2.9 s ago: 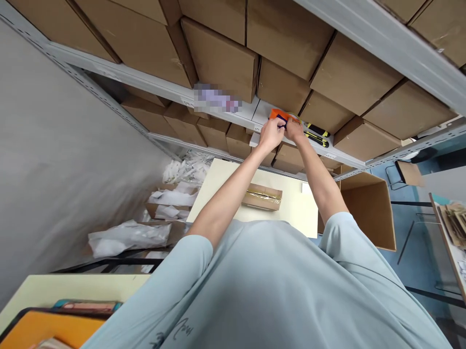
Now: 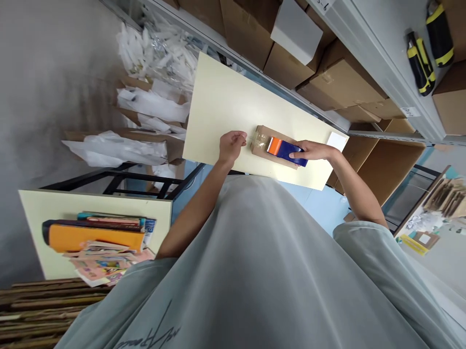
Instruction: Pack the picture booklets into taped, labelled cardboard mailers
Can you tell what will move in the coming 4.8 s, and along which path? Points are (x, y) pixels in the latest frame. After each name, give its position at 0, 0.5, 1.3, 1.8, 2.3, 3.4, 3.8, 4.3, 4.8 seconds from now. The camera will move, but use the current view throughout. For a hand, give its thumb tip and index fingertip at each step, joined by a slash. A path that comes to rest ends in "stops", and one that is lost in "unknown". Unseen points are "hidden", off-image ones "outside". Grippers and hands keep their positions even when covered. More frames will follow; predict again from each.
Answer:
orange and blue tape dispenser: (286, 151) (286, 153) (328, 168) (312, 165) hidden outside outside (380, 10) (375, 28)
left hand: (246, 134)/(246, 136) (259, 140)/(256, 140) (259, 140)/(259, 140) (259, 140)/(257, 140) (261, 139)/(258, 133) (292, 104)/(296, 82) (264, 144)/(259, 138) (270, 142)/(263, 142) (257, 144)/(261, 139)
right hand: (286, 159)/(289, 158) (287, 159)/(288, 158) (327, 175)/(331, 174) (312, 173)/(314, 174) unknown

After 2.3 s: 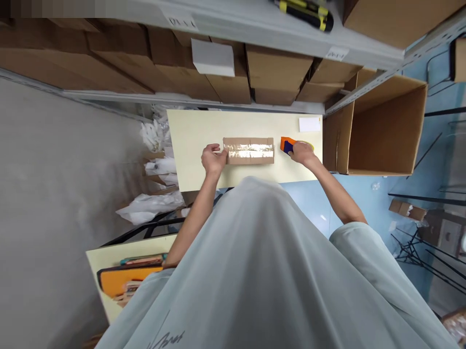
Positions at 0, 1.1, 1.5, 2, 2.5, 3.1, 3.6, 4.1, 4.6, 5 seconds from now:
orange and blue tape dispenser: hidden outside outside outside (228, 1) stops
left hand: (226, 149)/(221, 146) (217, 104)/(212, 85) (231, 152)/(227, 150) (237, 149)/(234, 152) (223, 154)/(225, 149) (222, 171)/(224, 161) (224, 168)/(226, 162) stops

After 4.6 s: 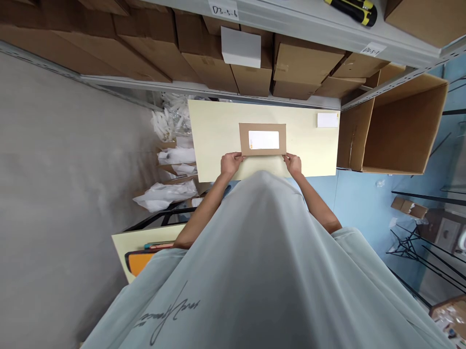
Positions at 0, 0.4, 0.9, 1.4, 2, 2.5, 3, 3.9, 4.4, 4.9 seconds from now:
orange and blue tape dispenser: outside outside outside outside outside outside outside (299, 162) (303, 168) (305, 170)
left hand: (243, 157)/(244, 155) (244, 157)/(244, 155) (243, 157)/(244, 155) (244, 157)/(244, 155) (235, 152)/(238, 146) (241, 55)/(250, 42) (257, 113)/(257, 101) (291, 159)/(283, 154) (297, 165)/(293, 162) (292, 171)/(291, 172)
right hand: (284, 156)/(281, 155) (284, 156)/(281, 155) (283, 155)/(281, 155) (284, 156)/(282, 154) (286, 153)/(285, 149) outside (264, 27)/(263, 5) (304, 173)/(296, 166) (309, 178)/(303, 170) (312, 179)/(311, 173)

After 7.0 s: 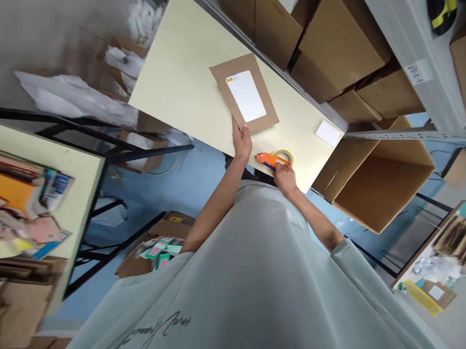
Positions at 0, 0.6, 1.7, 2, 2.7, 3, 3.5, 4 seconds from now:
brown cardboard mailer: hidden (252, 100) (252, 118) (251, 121) (250, 118) (251, 119) (253, 121) (248, 119)
orange and blue tape dispenser: (275, 161) (307, 146) (268, 162) (274, 165) (283, 153) (287, 158) (301, 161) (297, 142)
right hand: (271, 170)/(276, 168) (305, 156)/(310, 152) (274, 169)/(270, 163) (279, 174)/(276, 167) (288, 162)/(286, 157) (288, 168)/(287, 162) (298, 170)/(298, 163) (292, 147)/(297, 144)

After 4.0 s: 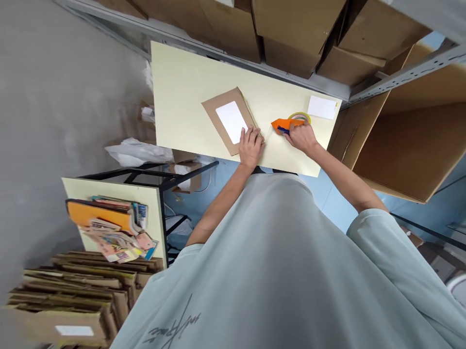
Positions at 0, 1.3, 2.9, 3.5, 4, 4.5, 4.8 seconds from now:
brown cardboard mailer: (232, 121) (192, 114) (235, 125) (232, 119) (234, 123) (247, 114) (259, 110)
orange and blue tape dispenser: (290, 125) outside hidden hidden hidden hidden hidden
left hand: (264, 142)/(267, 139) outside (246, 117)/(240, 107) (214, 81)/(216, 99) (222, 118)/(216, 124) (221, 120)/(221, 112) (235, 126)/(235, 121)
right hand: (285, 132)/(292, 127) outside (272, 136)/(264, 143) (264, 131)/(260, 132) (253, 120)/(266, 132) (264, 130)/(270, 133) (278, 136)/(279, 128)

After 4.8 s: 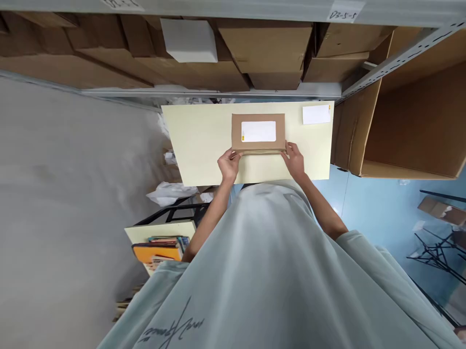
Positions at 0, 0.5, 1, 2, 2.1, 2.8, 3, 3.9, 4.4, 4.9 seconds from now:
white label with yellow mark: (316, 114) (316, 114) (313, 113) (317, 113) (317, 114) (329, 110) (344, 110) (351, 115) (335, 120) (252, 154)
left hand: (241, 154)/(240, 150) (282, 130)/(283, 120) (301, 125)/(302, 120) (304, 114)/(301, 116) (304, 114)/(302, 116) (317, 115)/(317, 111) (324, 124)/(325, 110) (318, 122)/(322, 112) (330, 123)/(324, 134) (247, 155)/(243, 159)
right hand: (281, 151)/(280, 143) (322, 121)/(322, 118) (321, 120)/(320, 119) (328, 115)/(323, 118) (328, 115)/(325, 115) (337, 109)/(330, 113) (358, 105)/(348, 112) (361, 115)/(351, 123) (320, 136)/(316, 136) (269, 149)/(276, 143)

